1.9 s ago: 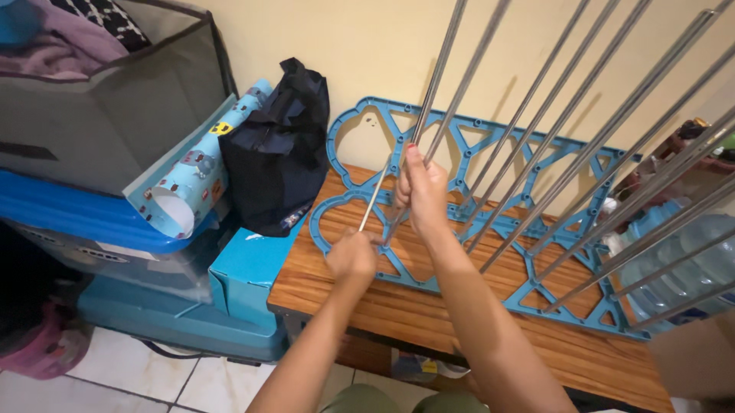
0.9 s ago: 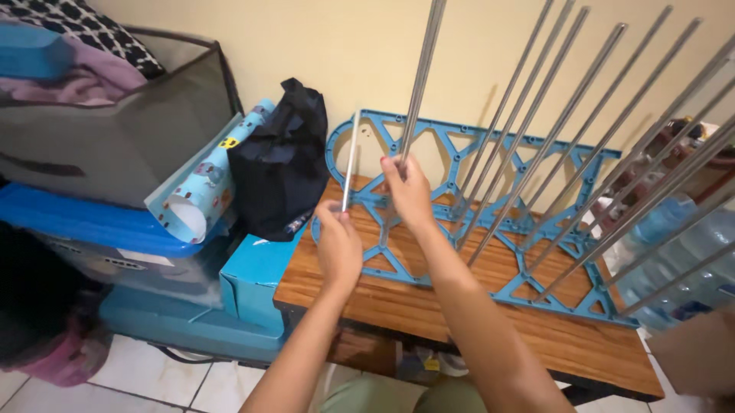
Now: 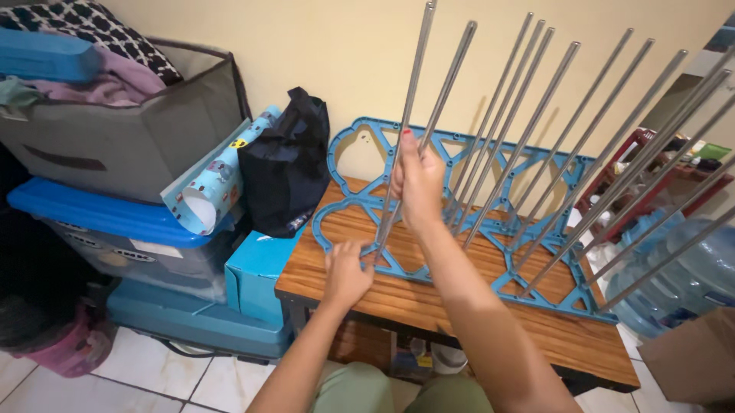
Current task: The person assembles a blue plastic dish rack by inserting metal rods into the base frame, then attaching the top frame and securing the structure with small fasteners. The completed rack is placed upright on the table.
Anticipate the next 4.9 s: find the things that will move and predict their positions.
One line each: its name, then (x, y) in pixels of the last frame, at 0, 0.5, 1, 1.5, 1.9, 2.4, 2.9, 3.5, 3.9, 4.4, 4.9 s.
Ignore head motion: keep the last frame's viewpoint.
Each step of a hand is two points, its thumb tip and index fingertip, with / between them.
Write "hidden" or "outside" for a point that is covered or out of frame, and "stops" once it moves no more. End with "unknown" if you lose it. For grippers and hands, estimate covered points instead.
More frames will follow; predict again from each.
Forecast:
metal rod: (420, 155) (412, 158) (405, 161) (397, 161) (399, 161) (392, 166) (393, 163) (398, 164) (392, 159) stops
left hand: (371, 261)/(369, 243) (373, 267)/(369, 257) (369, 268)/(367, 256) (371, 266)/(368, 256) (372, 266)/(368, 255) (387, 246)/(380, 233) (393, 226)/(384, 221) (393, 226)/(389, 223) (386, 217)/(386, 213) (396, 179)/(395, 169) (382, 164)/(384, 163)
right hand: (411, 133)/(404, 163) (403, 138)/(400, 169) (398, 131)/(399, 165) (388, 137)/(388, 162) (392, 135)/(390, 163) (402, 136)/(396, 131) (397, 156)/(389, 145) (404, 159)/(400, 152) (438, 164)/(442, 140) (519, 151)/(535, 131) (538, 163)/(529, 151)

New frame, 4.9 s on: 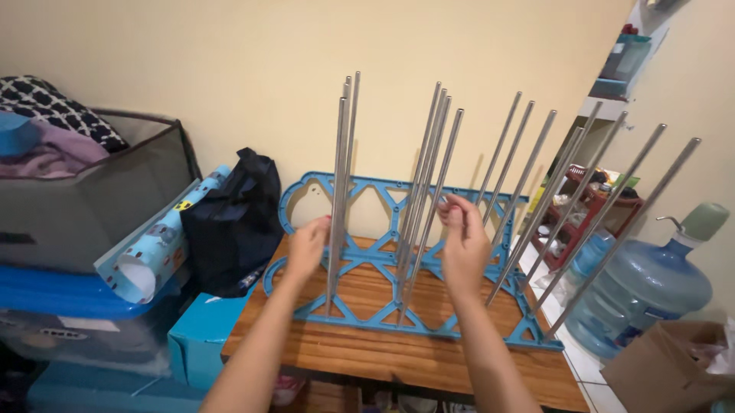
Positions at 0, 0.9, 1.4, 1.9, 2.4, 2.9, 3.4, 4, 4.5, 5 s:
blue plastic lattice frame panel: (397, 216) (400, 217) (409, 219) (425, 154) (450, 63) (461, 15) (463, 39) (462, 63) (456, 71) (459, 85)
left hand: (327, 219)/(330, 218) (333, 195)/(341, 205) (345, 168)/(352, 178) (309, 107)/(326, 118) (291, 29)/(310, 54) (290, 17)/(275, 15) (317, 65)/(312, 37) (336, 72)/(334, 67) (296, 80)/(304, 55) (283, 36)/(303, 47)
right hand: (454, 210)/(447, 200) (451, 203)/(440, 205) (466, 191)/(456, 194) (470, 116)/(460, 121) (498, 16)/(483, 25) outside (546, 1)/(538, 7) (529, 50)/(521, 56) (521, 65)/(511, 67) (536, 85)/(526, 89)

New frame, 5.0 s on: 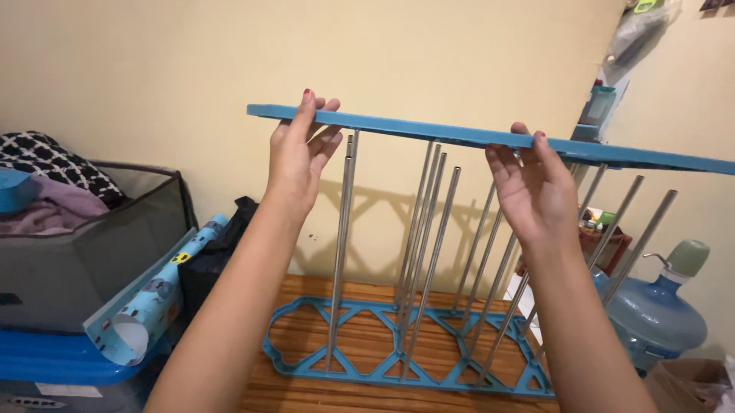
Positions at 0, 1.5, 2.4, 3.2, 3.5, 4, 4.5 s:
blue plastic lattice frame panel: (471, 137) (461, 143) (471, 139) (456, 139) stops
left hand: (305, 95)/(321, 104) (296, 111)/(311, 123) (302, 106)/(312, 112) (308, 103)/(320, 108) stops
right hand: (543, 136)/(534, 140) (539, 149)/(527, 140) (369, 157)/(377, 148) (371, 126)/(360, 129) (377, 123)/(361, 123) (366, 113)/(349, 119) (363, 122)/(350, 125)

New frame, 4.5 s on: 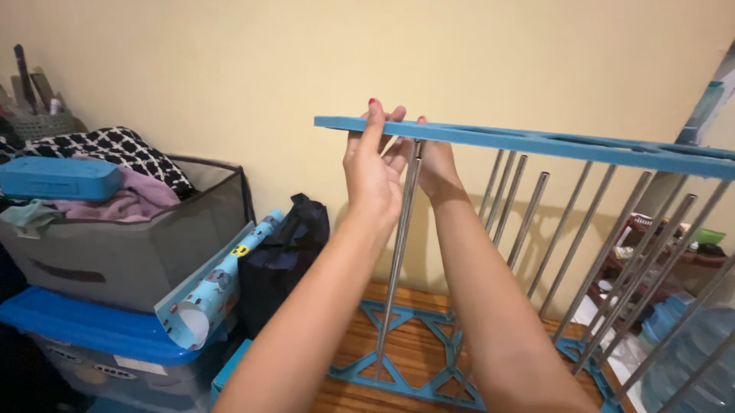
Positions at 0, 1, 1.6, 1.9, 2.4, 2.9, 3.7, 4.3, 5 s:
left hand: (371, 107)/(382, 109) (364, 106)/(376, 115) (366, 110)/(377, 116) (364, 116)/(375, 120) (359, 112)/(371, 122) (361, 113)/(371, 116) (359, 109)/(368, 115) (357, 106)/(367, 111) (363, 113)/(371, 115)
right hand: (423, 121)/(409, 124) (407, 149)/(440, 126) (404, 141)/(417, 122) (401, 140)/(417, 124) (419, 168)/(432, 120) (415, 171)/(433, 121) (414, 176)/(423, 123) (410, 174)/(416, 117) (394, 164)/(412, 132)

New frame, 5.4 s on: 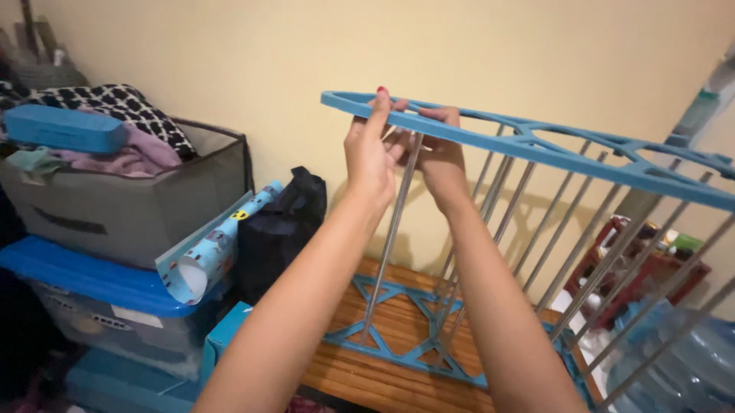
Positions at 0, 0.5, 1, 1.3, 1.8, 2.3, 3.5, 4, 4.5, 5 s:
blue plastic lattice frame panel: (526, 137) (489, 131) (488, 130) (493, 133) (510, 135) (496, 129) (506, 126) (501, 123) (504, 131) (522, 136)
left hand: (379, 94)/(387, 94) (385, 86)/(393, 89) (384, 91)/(396, 94) (384, 99)/(402, 106) (396, 106)/(403, 142) (399, 122)/(417, 106) (406, 115)/(425, 105) (404, 117)/(424, 104) (395, 128)/(423, 114) (395, 126)/(425, 115)
right hand: (405, 137)/(424, 114) (408, 151)/(423, 132) (415, 145)/(426, 128) (417, 149)/(437, 131) (417, 152)/(469, 126) (415, 146)/(422, 130) (416, 136)/(420, 126) (412, 138)/(417, 125) (412, 149)/(450, 131) (407, 176)/(428, 156)

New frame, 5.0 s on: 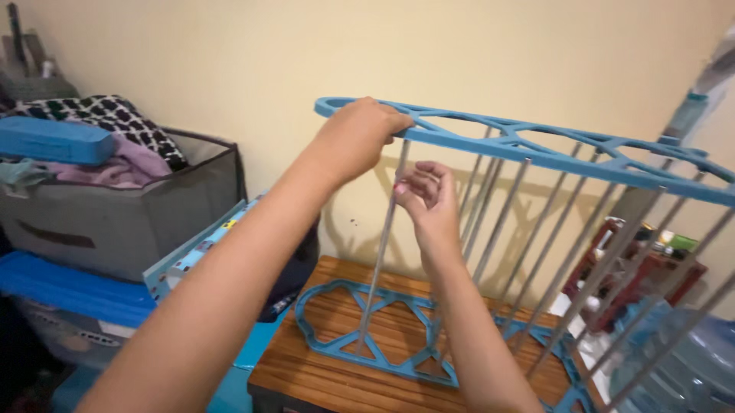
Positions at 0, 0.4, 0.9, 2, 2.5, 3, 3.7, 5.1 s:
blue plastic lattice frame panel: (511, 140) (521, 145) (522, 146) (539, 163) (553, 159) (558, 153) (514, 136) (442, 267)
blue rack base frame with metal rods: (434, 338) (434, 338) (434, 338) (434, 338) (449, 347) (447, 352) outside outside
metal rod: (382, 245) (382, 245) (382, 245) (382, 245) (382, 245) (388, 281) (362, 255) (349, 345)
left hand: (381, 134)/(412, 122) (429, 80)/(412, 97) (403, 123)/(398, 131) (426, 62)/(413, 65) (496, 183)/(498, 156) (478, 149)/(506, 139) (444, 107)/(470, 110) (405, 233)/(417, 233)
right hand: (397, 185)/(417, 164) (543, 146)/(525, 154) (490, 147)/(493, 142) (508, 184)/(530, 145) (461, 394)/(463, 373) (470, 400)/(465, 393) outside outside

